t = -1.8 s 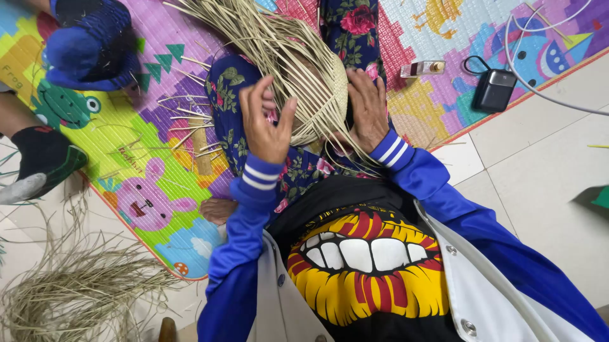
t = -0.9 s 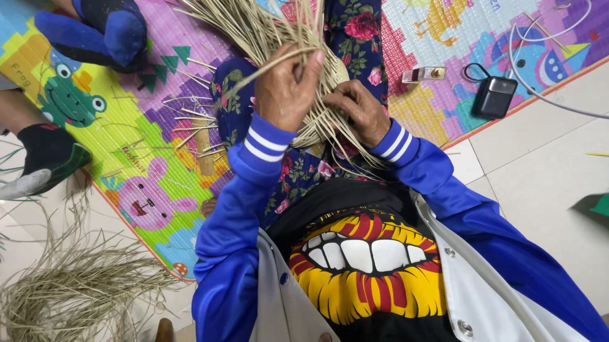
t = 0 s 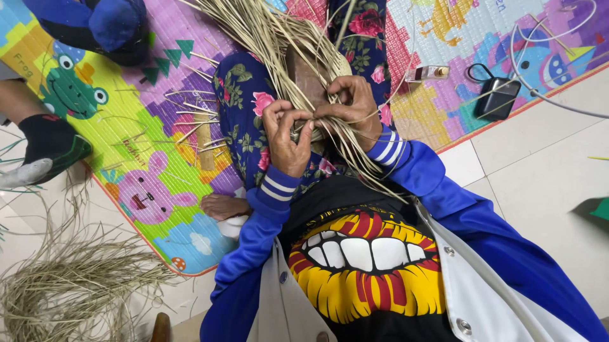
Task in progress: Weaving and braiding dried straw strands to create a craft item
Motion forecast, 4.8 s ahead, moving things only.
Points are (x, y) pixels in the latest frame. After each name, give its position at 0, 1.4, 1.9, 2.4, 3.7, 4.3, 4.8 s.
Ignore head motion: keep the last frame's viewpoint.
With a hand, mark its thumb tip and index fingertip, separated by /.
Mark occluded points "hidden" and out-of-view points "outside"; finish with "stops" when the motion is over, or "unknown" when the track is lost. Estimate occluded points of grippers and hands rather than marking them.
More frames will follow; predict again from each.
partly woven straw craft with long loose strands: (312, 87) (302, 73) (308, 72) (314, 73) stops
left hand: (312, 120)/(310, 116) (320, 122)/(296, 77) (316, 118)/(313, 109) (320, 112)/(319, 110) (323, 108)/(323, 100) (328, 110)/(318, 90) (325, 105)/(321, 104)
right hand: (314, 121)/(315, 111) (297, 89)/(294, 69) (312, 110)/(313, 78) (326, 114)/(325, 108) (331, 109)/(334, 103) (327, 95)/(322, 88) (335, 108)/(336, 102)

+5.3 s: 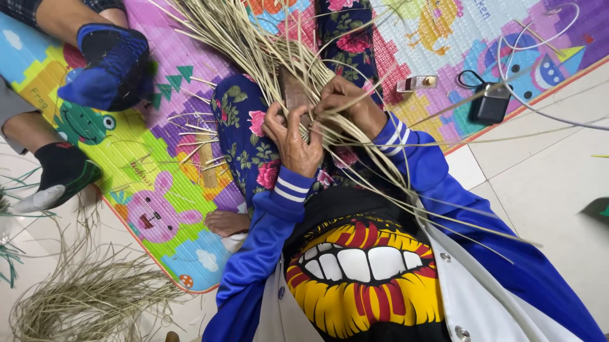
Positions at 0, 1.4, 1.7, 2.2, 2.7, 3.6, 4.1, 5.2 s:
left hand: (318, 123)/(311, 111) (317, 126)/(313, 88) (315, 122)/(302, 79) (321, 117)/(318, 113) (324, 113)/(320, 110) (326, 111)/(319, 110) (321, 115)/(315, 107) (326, 112)/(318, 109)
right hand: (322, 103)/(324, 104) (321, 119)/(311, 91) (353, 111)/(352, 99) (329, 115)/(329, 113) (334, 119)/(330, 107) (333, 114)/(331, 110) (325, 102)/(322, 97) (335, 113)/(331, 110)

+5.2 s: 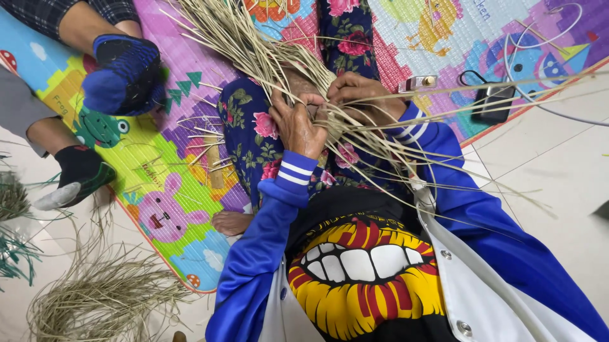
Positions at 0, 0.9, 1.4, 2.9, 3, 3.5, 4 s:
left hand: (327, 110)/(319, 107) (328, 113)/(315, 106) (328, 111)/(325, 102) (256, 61)/(279, 78) (258, 61)/(276, 76) stops
right hand: (335, 110)/(331, 107) (327, 98)/(327, 95) (340, 119)/(336, 110) (318, 139)/(326, 114) (314, 145)/(324, 117) (316, 139)/(334, 105) (311, 151)/(331, 110)

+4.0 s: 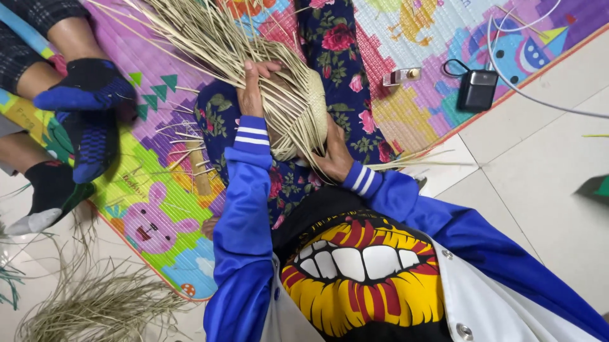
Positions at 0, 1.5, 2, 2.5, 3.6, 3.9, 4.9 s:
partly woven straw craft with long loose strands: (293, 105) (288, 101) stops
left hand: (245, 63)/(265, 81) (339, 148)/(333, 126) (338, 147)/(331, 138) stops
right hand: (302, 154)/(320, 111) (310, 105)/(309, 101) (311, 97)/(316, 98) (311, 95)/(301, 93) (306, 98)/(298, 93) (309, 99)/(307, 93) (324, 100)/(299, 88)

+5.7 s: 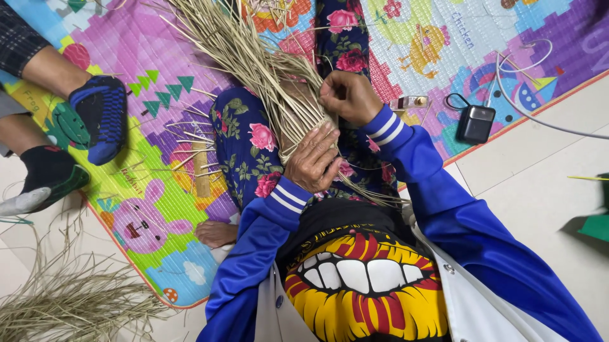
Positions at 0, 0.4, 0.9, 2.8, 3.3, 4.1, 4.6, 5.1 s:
partly woven straw craft with long loose strands: (302, 106) (299, 107) (295, 107) (299, 109) (300, 108) (290, 109) (279, 117) (284, 104)
left hand: (343, 159)/(336, 150) (343, 157)/(336, 150) (344, 157)/(336, 149) (348, 159)/(340, 151) (345, 152)/(341, 145) (337, 157)/(328, 148) (326, 158)/(319, 151) (305, 122)/(304, 121)
right hand: (320, 103)/(322, 96) (326, 107)/(320, 108) (324, 106)/(323, 110) (322, 120)/(325, 114) (217, 314)/(193, 306) outside outside (329, 122)/(330, 110)

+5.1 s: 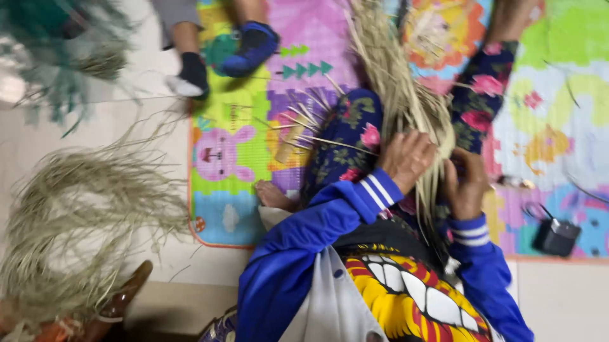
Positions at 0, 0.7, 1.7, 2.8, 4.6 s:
partly woven straw craft with long loose strands: (419, 128) (421, 143) (415, 150) (415, 147) (410, 154)
left hand: (430, 151)/(430, 150) (391, 154)/(390, 154) (381, 165)/(387, 161) (380, 169)/(387, 160) (374, 173)/(382, 161)
right hand: (448, 163)/(455, 153) (450, 164)/(445, 150) (431, 161)/(438, 153) (420, 162)/(424, 158) unknown

